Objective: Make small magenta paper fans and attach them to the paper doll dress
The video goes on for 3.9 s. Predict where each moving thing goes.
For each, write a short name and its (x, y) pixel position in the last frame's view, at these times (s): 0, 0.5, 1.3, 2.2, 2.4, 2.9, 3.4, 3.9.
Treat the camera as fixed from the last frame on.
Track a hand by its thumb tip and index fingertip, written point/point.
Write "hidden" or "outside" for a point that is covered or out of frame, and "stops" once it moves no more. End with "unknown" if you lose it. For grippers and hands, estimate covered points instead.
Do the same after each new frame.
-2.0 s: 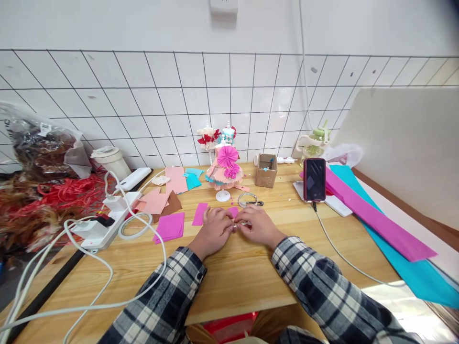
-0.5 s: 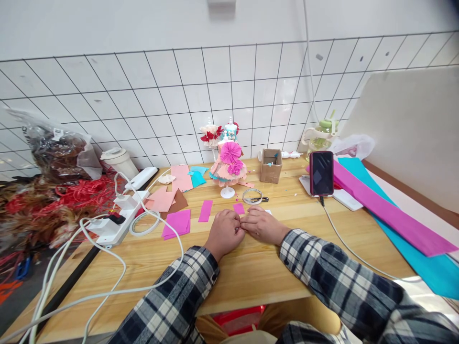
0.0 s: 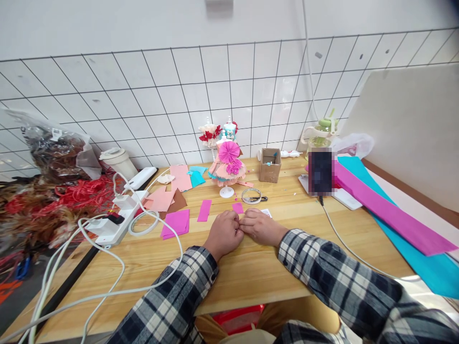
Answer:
small glue bottle with red and white label: (266, 213) (261, 215) (254, 217) (294, 196) stops
thin white tape strip: hidden hidden hidden (216, 200) (218, 199) (226, 204) (233, 203) (231, 207)
left hand: (240, 230)/(239, 235) (225, 212)/(227, 221) (224, 210)/(228, 217) (213, 213)/(221, 194) (215, 215)/(223, 194) (229, 212)/(226, 196) (228, 211)/(229, 214) (231, 211)/(234, 211)
right hand: (241, 231)/(240, 232) (246, 227)/(239, 223) (254, 221)/(248, 195) (224, 207)/(219, 199) (224, 207)/(220, 204) (233, 199)/(234, 201) (237, 196)/(238, 197) (231, 203)/(233, 205)

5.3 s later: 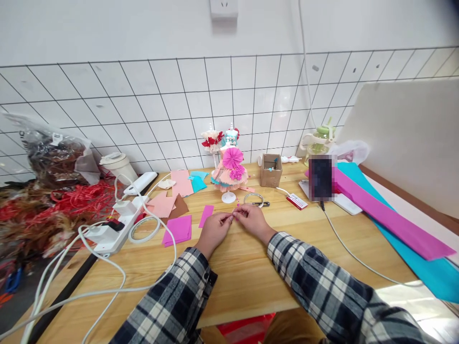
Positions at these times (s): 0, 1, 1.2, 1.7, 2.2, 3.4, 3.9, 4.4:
right hand: (235, 213)/(234, 214) (234, 216)/(230, 216) (233, 217)/(230, 217) (233, 217)/(230, 216) (234, 216)/(232, 217) (233, 218)/(231, 218) (238, 212)/(237, 213) (244, 208)/(244, 210)

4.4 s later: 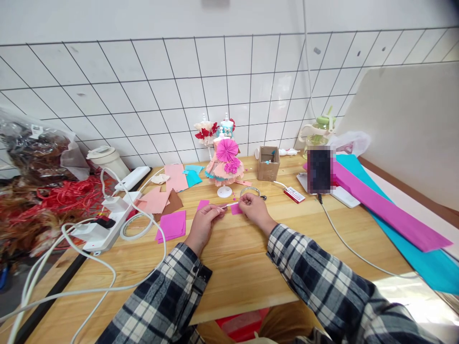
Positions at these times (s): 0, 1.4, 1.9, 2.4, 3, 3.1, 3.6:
thin white tape strip: (231, 205) (233, 203) (232, 205) (232, 205) (245, 187) (253, 181) hidden
left hand: (222, 210)/(222, 212) (212, 203)/(215, 200) (227, 211)/(229, 214) (227, 211)/(230, 215) (225, 210)/(226, 220) (223, 208)/(227, 217) (226, 210)/(230, 210)
right hand: (239, 203)/(239, 205) (241, 201)/(241, 203) (239, 202)/(239, 204) (240, 201)/(235, 191) (252, 188)/(248, 188) (259, 181)/(255, 180) (275, 160)/(271, 148)

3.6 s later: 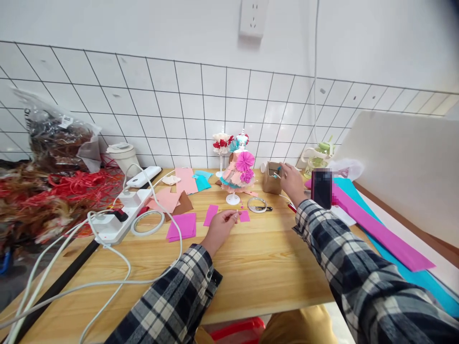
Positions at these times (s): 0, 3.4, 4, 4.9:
right hand: (285, 175)/(281, 164) (254, 209)/(250, 208) (250, 219)/(248, 218) (251, 218)/(249, 220)

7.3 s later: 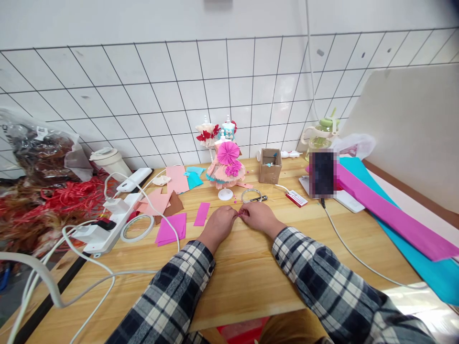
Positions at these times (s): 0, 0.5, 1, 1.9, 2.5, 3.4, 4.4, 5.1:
small magenta paper square: (239, 213) (239, 214) (237, 214) (233, 214) (231, 215) (231, 218) (226, 208) (233, 212)
left hand: (238, 215)/(238, 219) (238, 215)/(239, 218) (235, 218)/(238, 209) (231, 213)/(232, 215) (228, 217)/(229, 217) (230, 219)/(232, 220) (227, 210)/(228, 210) (231, 213)/(233, 213)
right hand: (243, 215)/(241, 215) (242, 215)/(243, 215) (242, 214)/(242, 215) (252, 202)/(251, 199) (272, 197)/(271, 194) (267, 197)/(271, 198) (232, 214)/(233, 215) (232, 216)/(234, 219)

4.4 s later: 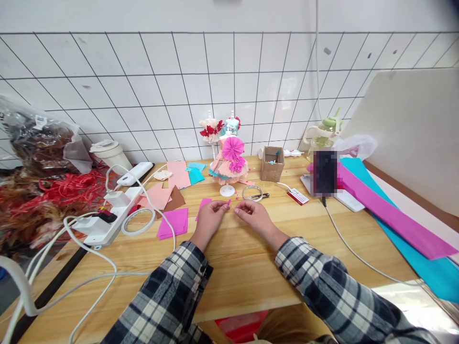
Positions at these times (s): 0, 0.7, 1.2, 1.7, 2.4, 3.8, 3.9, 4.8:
small magenta paper square: (228, 204) (236, 207) (237, 208) (238, 209) (236, 205) (235, 208) (232, 202) (241, 211)
left hand: (229, 206)/(230, 205) (233, 209)/(235, 208) (234, 210)/(236, 210) (236, 212)/(238, 212) (235, 207)/(236, 207) (234, 209)/(235, 210) (233, 205)/(233, 206) (238, 211)/(238, 212)

